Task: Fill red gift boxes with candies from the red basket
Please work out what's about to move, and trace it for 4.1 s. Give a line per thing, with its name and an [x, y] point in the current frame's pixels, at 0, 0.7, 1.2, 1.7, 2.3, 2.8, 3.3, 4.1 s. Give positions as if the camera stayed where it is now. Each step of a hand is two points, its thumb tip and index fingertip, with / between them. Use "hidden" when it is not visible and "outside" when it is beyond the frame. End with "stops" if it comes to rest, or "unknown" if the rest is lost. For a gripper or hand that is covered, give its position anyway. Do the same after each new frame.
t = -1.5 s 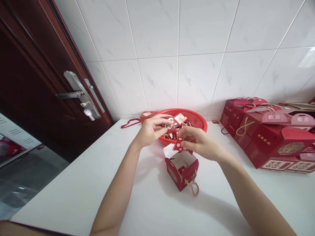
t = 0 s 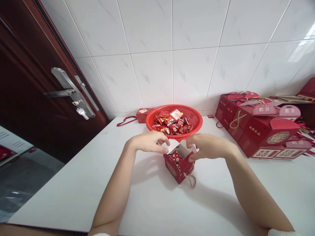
red gift box with round gold emblem and rope handles: [179, 165] [185, 167] [185, 168] [184, 167] [186, 164] [200, 153] [307, 159] [307, 131]
left hand: [167, 152]/[169, 148] [183, 168]/[188, 165] [184, 167]/[187, 158] [184, 165]/[182, 156] [187, 153]/[186, 144] [208, 153]/[204, 125] [188, 132]/[188, 125] [180, 131]/[179, 130]
right hand: [190, 160]/[190, 153] [193, 157]/[192, 152] [197, 151]/[200, 153] [204, 170]/[199, 170] [196, 135]/[189, 134] [190, 136]/[190, 127] outside outside

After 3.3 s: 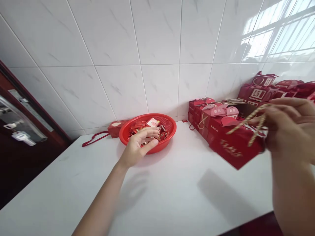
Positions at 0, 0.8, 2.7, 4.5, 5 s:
red gift box with round gold emblem and rope handles: [238, 146] [242, 124] hidden hidden hidden
red gift box with rounded flaps, white label and rope handles: hidden hidden hidden [99, 142] [90, 141]
plain red tapered gift box: hidden hidden hidden [93, 165] [109, 156]
left hand: [159, 140]/[159, 134] [155, 140]/[154, 139] unknown
right hand: [263, 108]/[272, 105] [244, 104]/[245, 102] [191, 166]/[192, 168] [190, 170]/[190, 175] [187, 168]/[187, 173]

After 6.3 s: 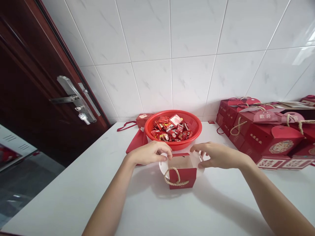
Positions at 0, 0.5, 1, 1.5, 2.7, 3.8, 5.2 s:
red gift box with rounded flaps, white label and rope handles: [181, 171] [177, 173] [177, 179] [177, 177] [173, 170] stops
left hand: [167, 160]/[171, 163] [166, 175]/[174, 148] [161, 185]/[170, 148] [166, 183]/[161, 163] [173, 149]/[177, 135] [174, 131]/[176, 126] [177, 121]/[179, 122]
right hand: [200, 165]/[191, 156] [194, 167]/[190, 163] [190, 203]/[188, 169] [195, 187]/[183, 160] [179, 123]/[179, 125] [180, 124]/[180, 125] [176, 127]/[178, 127]

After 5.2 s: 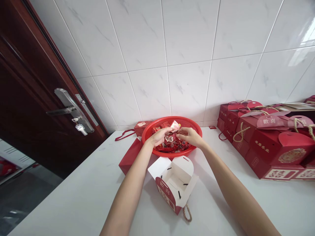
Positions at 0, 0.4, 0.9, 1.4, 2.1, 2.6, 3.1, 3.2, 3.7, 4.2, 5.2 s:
handful of red and white wrapped candies: [176, 134] [178, 134] [181, 132] [182, 129] [181, 129] [181, 130] [181, 130] [181, 130] [181, 130] [181, 129] [179, 133]
small bunch of red wrapped candies: hidden hidden hidden hidden hidden hidden [163, 140] [164, 140] [169, 132] [169, 132] [165, 132]
left hand: [175, 129]/[178, 130] [176, 140]/[179, 127] [165, 139]/[169, 136] [166, 137]/[164, 137] [168, 145]/[167, 142] [169, 135]/[168, 138] [163, 146]/[163, 145] [162, 147]/[163, 147] [171, 133]/[170, 133] [174, 130]/[172, 131] [166, 127]/[167, 126]
right hand: [175, 136]/[177, 136] [175, 139]/[176, 135] [181, 130]/[184, 129] [180, 128]/[181, 128] [178, 131]/[179, 130] [178, 131]/[179, 130] [178, 131]/[180, 130] [178, 131]/[180, 130] [178, 130]/[180, 129] [177, 129]/[179, 129] [176, 132]/[178, 130]

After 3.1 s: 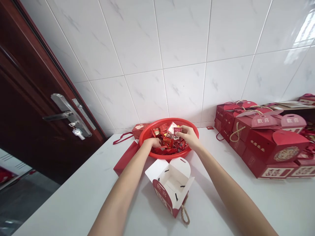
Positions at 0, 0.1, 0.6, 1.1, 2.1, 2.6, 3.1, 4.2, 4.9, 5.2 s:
red gift box with rounded flaps, white label and rope handles: [171, 187] [171, 187] [171, 187] [171, 187] [171, 187] [171, 187] [171, 187] [173, 193] [175, 204] [177, 202]
handful of red and white wrapped candies: [178, 132] [178, 132] [178, 132] [178, 131] [176, 134] [175, 133] [174, 162] [172, 188] hidden hidden
small bunch of red wrapped candies: [160, 142] [162, 142] [166, 134] [166, 134] [162, 134] [159, 133] [171, 193] hidden hidden hidden
left hand: [161, 149]/[161, 147] [160, 149]/[161, 149] [169, 135]/[168, 135] [171, 132]/[169, 133] [163, 129]/[164, 128] [162, 126]/[161, 125] [161, 158]/[161, 158] [161, 191]/[166, 172] [170, 204]/[164, 188] [173, 200]/[172, 183]
right hand: [175, 133]/[176, 132] [175, 133]/[176, 132] [175, 132]/[177, 131] [174, 131]/[176, 130] [173, 134]/[174, 132] [172, 130]/[173, 129] [171, 166]/[167, 168] [184, 184]/[185, 170] [184, 192]/[182, 189] [190, 188]/[187, 191]

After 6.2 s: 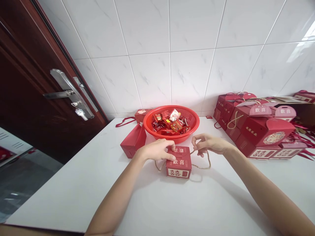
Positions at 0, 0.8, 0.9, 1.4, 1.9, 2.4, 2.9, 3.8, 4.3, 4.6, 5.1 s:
red gift box with rounded flaps, white label and rope handles: [178, 163] [190, 154] [190, 152] [194, 157] [196, 160] [199, 157] [237, 146] [299, 130] [304, 127] hidden hidden
plain red tapered gift box: [133, 142] [133, 142] [133, 142] [133, 142] [133, 142] [133, 142] [133, 142] [133, 142] [133, 142] [133, 142] [140, 153]
left hand: [176, 160]/[172, 152] [177, 136]/[180, 125] [185, 140]/[187, 125] [198, 154]/[195, 130] [191, 154]/[188, 153] [196, 163]/[194, 135] [193, 164]/[191, 162] [193, 161]/[190, 160] [188, 165]/[191, 164] [141, 116]/[142, 109] [136, 133]/[134, 131]
right hand: [194, 149]/[197, 147] [198, 138]/[197, 138] [197, 139]/[196, 141] [192, 142]/[193, 146] [191, 145]/[194, 146] [198, 128]/[203, 132] unknown

